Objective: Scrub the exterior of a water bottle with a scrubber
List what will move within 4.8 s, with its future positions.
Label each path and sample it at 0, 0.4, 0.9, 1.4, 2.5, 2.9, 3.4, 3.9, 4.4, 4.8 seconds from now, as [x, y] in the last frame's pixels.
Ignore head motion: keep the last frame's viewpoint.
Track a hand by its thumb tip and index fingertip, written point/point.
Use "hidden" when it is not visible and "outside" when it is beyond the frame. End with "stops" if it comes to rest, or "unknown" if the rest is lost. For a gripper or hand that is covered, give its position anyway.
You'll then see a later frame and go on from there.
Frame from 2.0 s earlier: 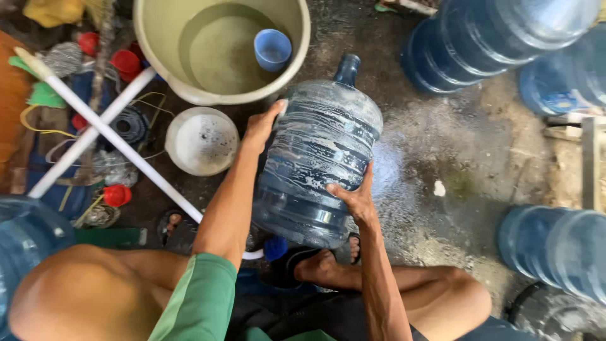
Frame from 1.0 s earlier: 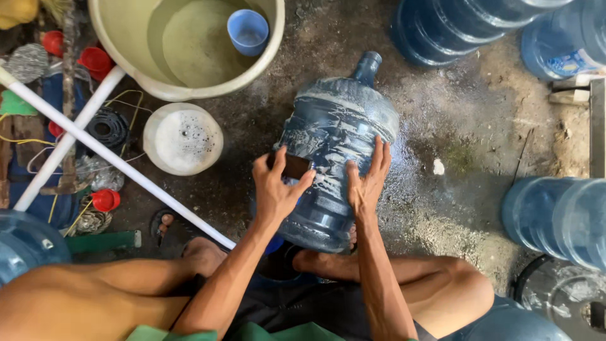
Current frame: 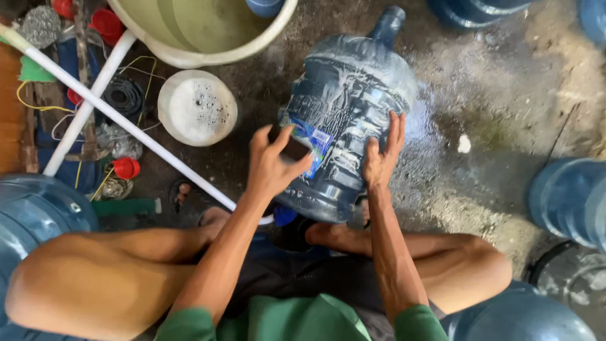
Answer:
dark scrubber pad: [292, 146] [290, 171] [311, 163] [325, 124] [282, 164] [328, 172] [275, 160] [327, 155] [355, 124] [349, 123]
left hand: [308, 163]/[289, 131] [313, 188]/[288, 155] [337, 175]/[311, 142] [350, 131]/[325, 101] [301, 171]/[279, 148] [353, 195]/[338, 157] [291, 164]/[269, 145] [344, 176]/[338, 143] [362, 154]/[372, 110] [346, 153]/[377, 115]
right hand: [369, 141]/[390, 113] [385, 144]/[399, 120] [359, 134]/[388, 116] [370, 142]/[386, 120] [368, 149]/[385, 128] [358, 146]/[373, 126] [373, 151]/[390, 134] [369, 159]/[382, 139] [361, 165]/[371, 138] [354, 164]/[364, 136]

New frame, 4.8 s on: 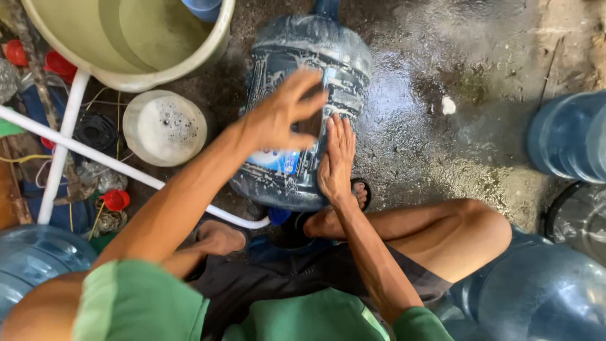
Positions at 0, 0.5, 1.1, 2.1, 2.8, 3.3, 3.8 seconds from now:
soapy blue Aqua water jug: [303, 110] [301, 114] [295, 120] [341, 128] [341, 135] [346, 133] [333, 136]
dark scrubber pad: [309, 112] [305, 124] [254, 138] [254, 144] [282, 64] [272, 89] [235, 136]
left hand: [314, 142]/[333, 98] [316, 155]/[325, 111] [278, 151]/[247, 117] [275, 149]/[238, 120] [306, 71]/[274, 35] [299, 83]/[263, 50] [244, 138]/[229, 112]
right hand: [327, 152]/[329, 121] [329, 153]/[329, 123] [327, 160]/[333, 131] [284, 142]/[300, 81] [268, 153]/[294, 78] [289, 128]/[297, 83] [264, 172]/[285, 85]

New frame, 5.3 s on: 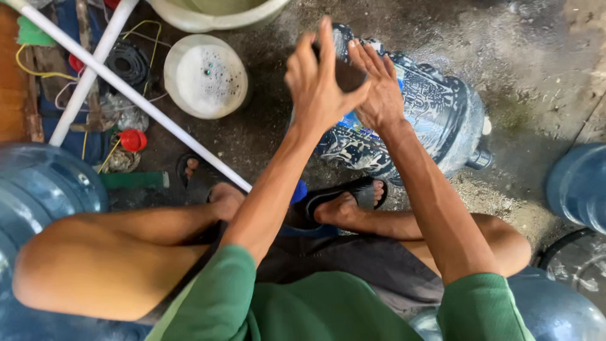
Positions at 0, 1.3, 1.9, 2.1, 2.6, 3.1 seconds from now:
soapy blue Aqua water jug: [398, 112] [409, 110] [376, 101] [364, 105] [356, 102] [344, 106]
dark scrubber pad: [345, 72] [346, 61] [279, 131] [312, 78] [281, 110] [290, 112]
left hand: [369, 83]/[324, 24] [370, 74]/[336, 8] [291, 134]/[267, 106] [337, 91]/[302, 43] [287, 108]/[279, 87] [298, 116]/[292, 97]
right hand: [338, 81]/[351, 45] [346, 130]/[387, 66] [338, 126]/[377, 65] [338, 128]/[373, 66] [330, 130]/[365, 68] [327, 147]/[356, 82]

